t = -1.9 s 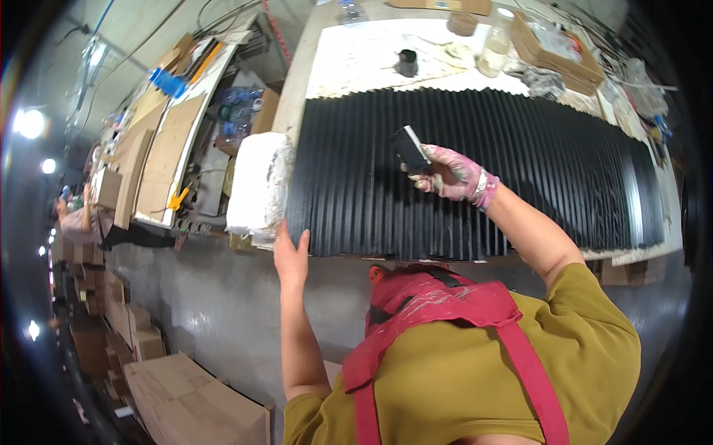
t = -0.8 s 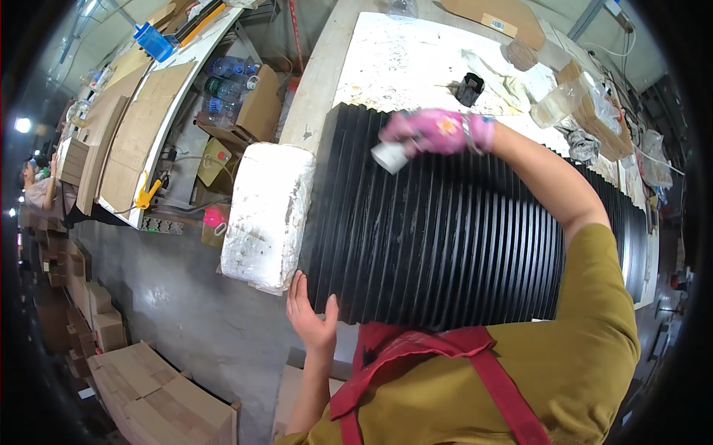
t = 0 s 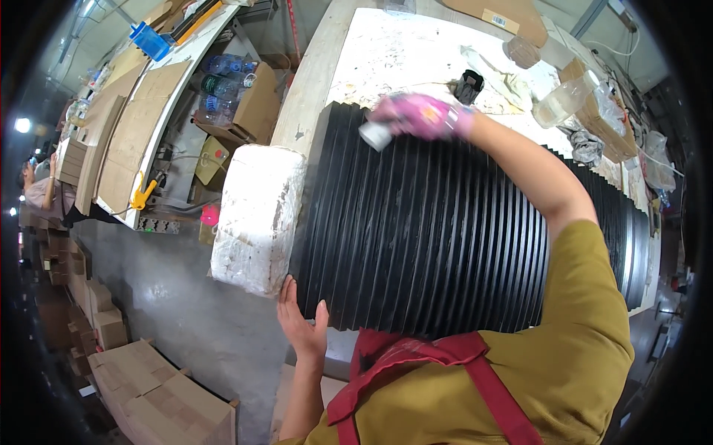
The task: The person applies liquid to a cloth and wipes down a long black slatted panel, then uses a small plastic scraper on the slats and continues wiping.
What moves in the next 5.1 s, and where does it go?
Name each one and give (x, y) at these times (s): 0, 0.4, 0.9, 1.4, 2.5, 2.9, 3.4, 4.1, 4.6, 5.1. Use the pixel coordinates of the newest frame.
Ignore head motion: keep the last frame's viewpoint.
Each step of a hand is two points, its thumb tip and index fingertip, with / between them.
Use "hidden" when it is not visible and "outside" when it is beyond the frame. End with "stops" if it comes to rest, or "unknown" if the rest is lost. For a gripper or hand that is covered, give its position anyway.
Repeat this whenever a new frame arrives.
small white and black sponge pad: (377, 135) (332, 99) (327, 117) (320, 150) (316, 247) (354, 286) (327, 291) (377, 312) (324, 316) (334, 291)
left hand: (319, 304)/(292, 283) (321, 301)/(294, 279) (324, 300)/(295, 280) (325, 312)/(291, 290) (323, 310)/(287, 289) (302, 310)/(289, 289) (295, 302)/(291, 287) (297, 300)/(292, 284) (292, 299)/(286, 284) (290, 301)/(286, 286)
right hand: (388, 129)/(371, 122) (346, 104)/(335, 94) (337, 122)/(325, 112) (337, 152)/(321, 143) (331, 233)/(304, 229) (366, 272)/(337, 273) (331, 275)/(306, 274) (392, 300)/(363, 304) (345, 303)/(316, 303) (362, 280)/(332, 276)

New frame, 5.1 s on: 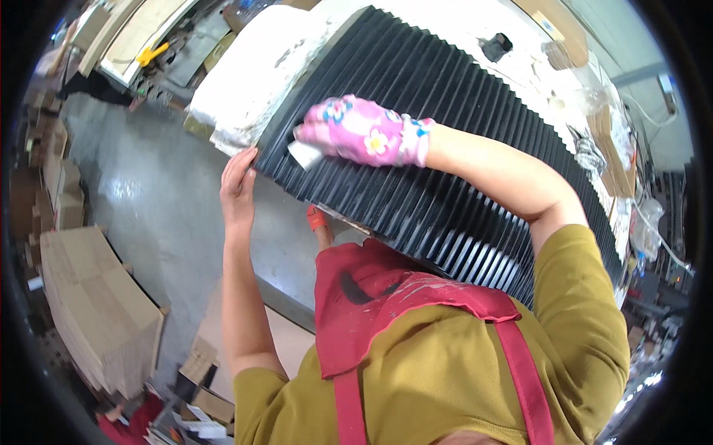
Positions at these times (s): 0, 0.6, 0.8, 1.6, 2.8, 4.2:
small white and black sponge pad: (306, 152) (363, 153) (409, 148) (420, 172) (427, 28) (464, 67)
left hand: (253, 172)/(256, 152) (244, 176)/(251, 149) (247, 176)/(255, 147) (253, 191)/(254, 154) (258, 194)/(255, 154) (393, 278)/(342, 237)
right hand: (340, 151)/(311, 135) (389, 149)/(365, 134) (425, 140)/(404, 125) (448, 147)/(427, 138) (442, 37)/(436, 29) (476, 74)/(469, 59)

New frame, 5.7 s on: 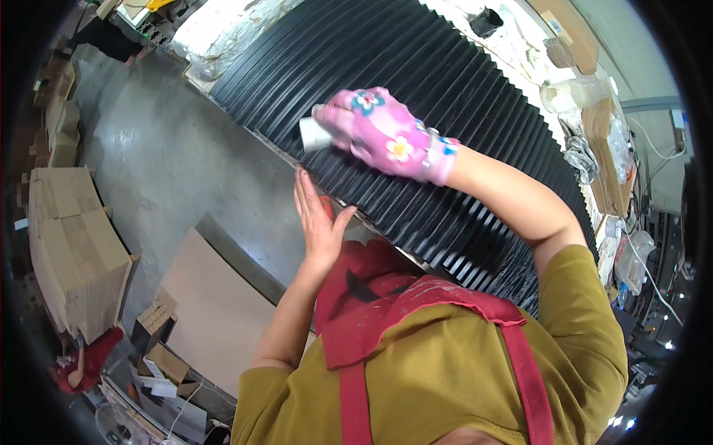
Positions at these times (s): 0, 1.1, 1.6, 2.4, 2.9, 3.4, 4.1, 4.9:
small white and black sponge pad: (316, 133) (465, 68) (471, 56) (425, 96) (372, 242) (386, 122) (466, 118) (484, 81)
right hand: (341, 162)/(320, 136) (479, 77)/(465, 56) (477, 73)/(471, 53) (443, 108)/(440, 92) (387, 214)/(375, 204) (396, 157)/(383, 136) (477, 120)/(468, 104) (496, 94)/(486, 77)

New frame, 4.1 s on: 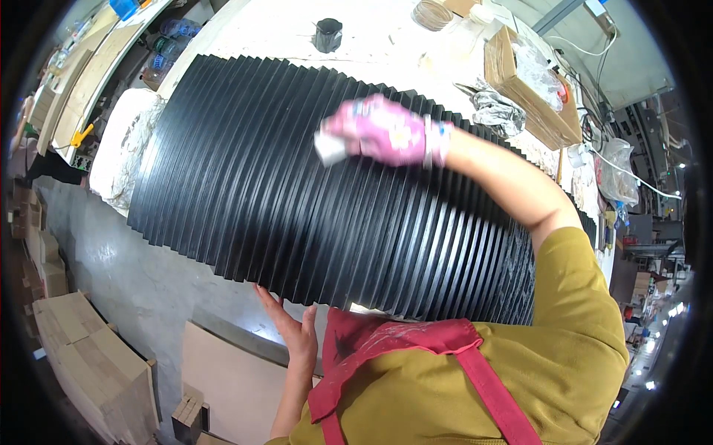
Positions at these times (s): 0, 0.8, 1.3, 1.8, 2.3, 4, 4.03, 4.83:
small white and black sponge pad: (331, 147) (350, 94) (332, 152) (304, 246) (282, 265) (381, 92) (375, 113) (359, 201)
left hand: (311, 304)/(258, 285) (307, 301)/(257, 285) (304, 298)/(255, 280) (303, 295)/(258, 278) (312, 288)/(262, 272) (339, 309)/(286, 297) (338, 309)/(286, 298) (333, 302)/(291, 290)
right hand: (345, 143)/(325, 133) (366, 100)/(352, 88) (349, 160)/(337, 143) (328, 252)/(306, 237) (306, 264)/(283, 251) (392, 97)/(385, 101) (387, 123)/(379, 121) (378, 203)/(374, 192)

